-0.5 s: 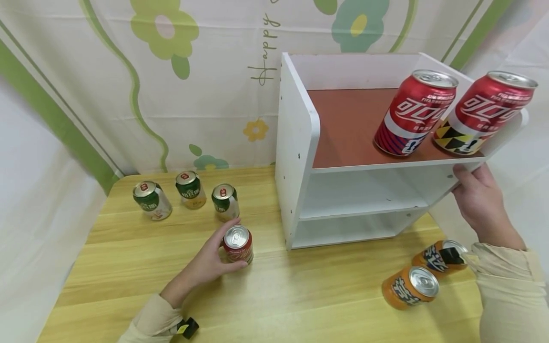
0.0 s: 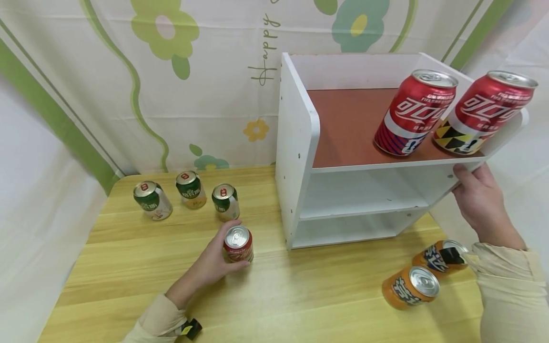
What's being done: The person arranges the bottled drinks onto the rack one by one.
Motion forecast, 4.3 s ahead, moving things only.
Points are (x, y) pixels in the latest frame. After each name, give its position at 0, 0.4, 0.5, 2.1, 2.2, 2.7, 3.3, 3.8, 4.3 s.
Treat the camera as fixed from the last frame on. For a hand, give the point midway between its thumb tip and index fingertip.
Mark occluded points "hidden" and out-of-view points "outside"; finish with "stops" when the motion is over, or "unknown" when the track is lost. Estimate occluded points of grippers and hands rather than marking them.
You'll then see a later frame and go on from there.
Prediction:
red Coca-Cola can with purple base: (238, 245) (238, 245) (238, 245) (253, 259) (256, 259) (267, 257) (288, 252) (315, 250) (340, 248)
left hand: (244, 243) (244, 243) (244, 243) (262, 257) (265, 258) (278, 258) (300, 253) (328, 253) (352, 251)

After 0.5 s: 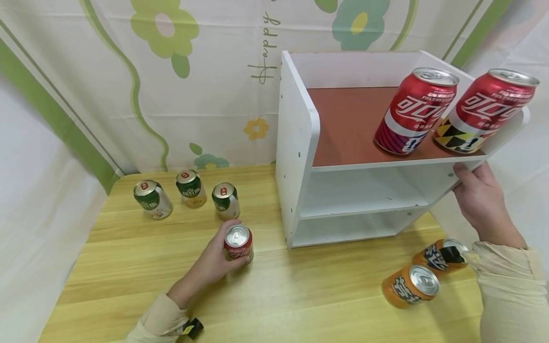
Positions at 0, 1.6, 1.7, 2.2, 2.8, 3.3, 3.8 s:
red Coca-Cola can with purple base: (238, 244) (253, 258) (256, 258) (268, 256) (288, 251) (315, 249) (340, 247)
left hand: (244, 241) (262, 256) (265, 257) (279, 257) (300, 252) (328, 252) (352, 250)

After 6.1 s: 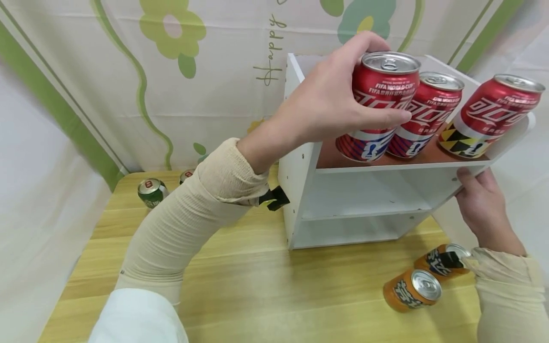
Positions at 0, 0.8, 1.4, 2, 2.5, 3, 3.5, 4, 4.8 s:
red Coca-Cola can with purple base: (377, 109) (355, 107) (349, 111) stops
left hand: (398, 78) (373, 87) (365, 93) (366, 93) (365, 92) (366, 91) (367, 72) (336, 67) (258, 83)

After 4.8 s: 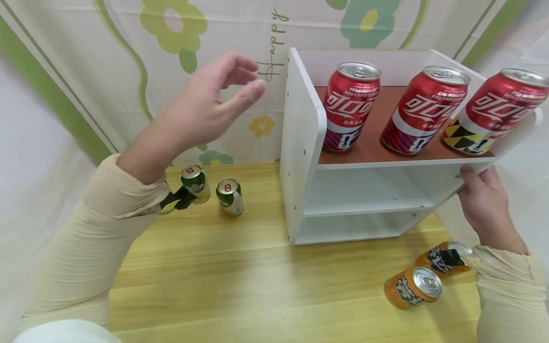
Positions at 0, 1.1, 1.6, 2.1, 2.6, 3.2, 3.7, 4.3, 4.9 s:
green and cream can: (152, 188) (152, 188) (152, 188) (152, 188) (152, 188) (152, 188) (161, 194) stops
left hand: (260, 77) (154, 117) (149, 139) (145, 152) (134, 162) (140, 174) (153, 182) (153, 185) (154, 188)

